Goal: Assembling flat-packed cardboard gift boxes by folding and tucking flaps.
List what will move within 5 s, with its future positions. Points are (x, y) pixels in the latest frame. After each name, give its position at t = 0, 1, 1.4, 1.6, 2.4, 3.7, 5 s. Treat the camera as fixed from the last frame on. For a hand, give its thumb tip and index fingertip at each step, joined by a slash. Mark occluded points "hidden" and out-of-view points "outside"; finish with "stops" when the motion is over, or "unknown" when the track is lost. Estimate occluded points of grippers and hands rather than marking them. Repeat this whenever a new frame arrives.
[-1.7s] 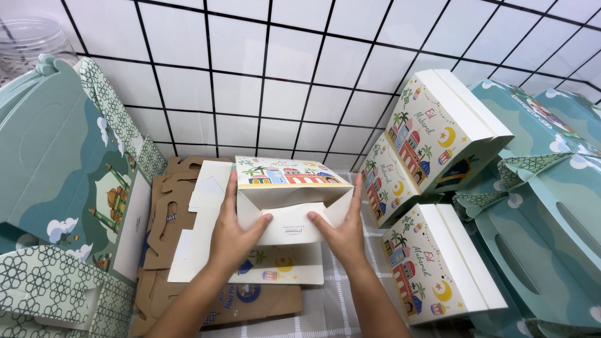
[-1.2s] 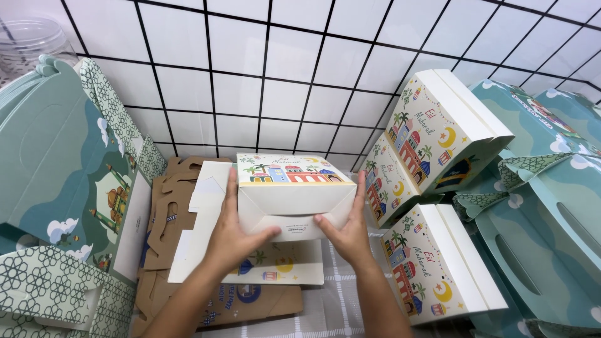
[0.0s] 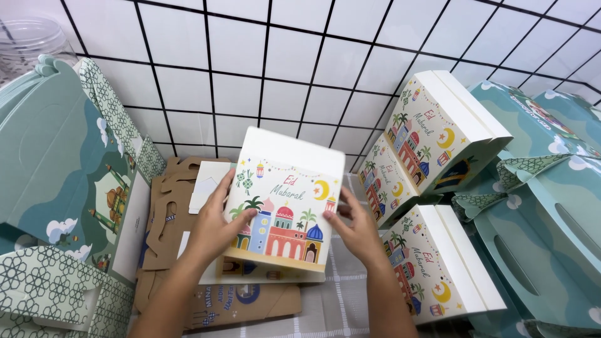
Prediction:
white Eid Mubarak gift box: (284, 207) (285, 220) (285, 221) (285, 222) (286, 226) (308, 228) (305, 231)
left hand: (257, 216)/(231, 175) (260, 238)/(257, 214) (266, 236)/(260, 214) (267, 236)/(261, 209) (279, 250)/(266, 213) (276, 259)/(237, 174) (281, 269)/(284, 232)
right hand: (319, 216)/(336, 191) (329, 233)/(332, 212) (328, 228)/(332, 200) (329, 228)/(333, 209) (312, 249)/(323, 209) (334, 244)/(354, 193) (330, 248)/(331, 227)

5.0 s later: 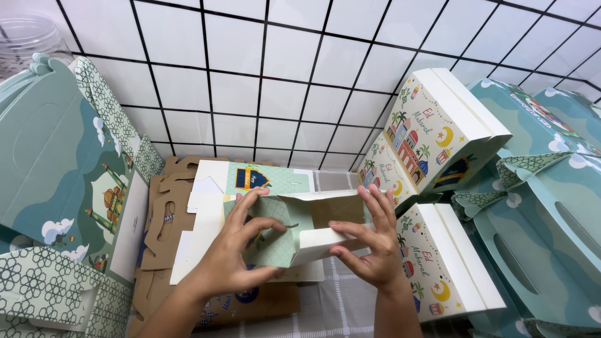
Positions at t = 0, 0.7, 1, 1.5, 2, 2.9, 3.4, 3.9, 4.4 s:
white Eid Mubarak gift box: (305, 230) (303, 232) (301, 232) (307, 221) (287, 219) (293, 217) (297, 223) stops
left hand: (280, 269)/(283, 232) (279, 270)/(284, 232) (275, 271)/(288, 236) (230, 251)/(233, 208) (215, 232)/(222, 195) (222, 248)/(226, 208) (226, 252)/(228, 213) (230, 252)/(231, 214) (239, 254)/(237, 217)
right hand: (330, 248)/(331, 226) (329, 245)/(323, 228) (326, 242)/(321, 224) (370, 284)/(409, 188) (336, 249)/(362, 191) (341, 258)/(354, 220) (347, 260)/(359, 219) (347, 257)/(360, 218) (367, 271)/(374, 193)

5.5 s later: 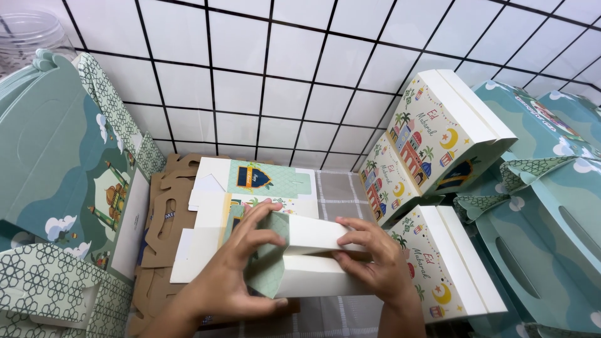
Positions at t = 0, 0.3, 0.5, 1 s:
left hand: (287, 304)/(286, 243) (289, 303)/(300, 246) (288, 299)/(297, 245) (291, 295)/(291, 242)
right hand: (336, 255)/(340, 241) (337, 254)/(341, 248) (342, 256)/(335, 257) (326, 263)/(314, 247)

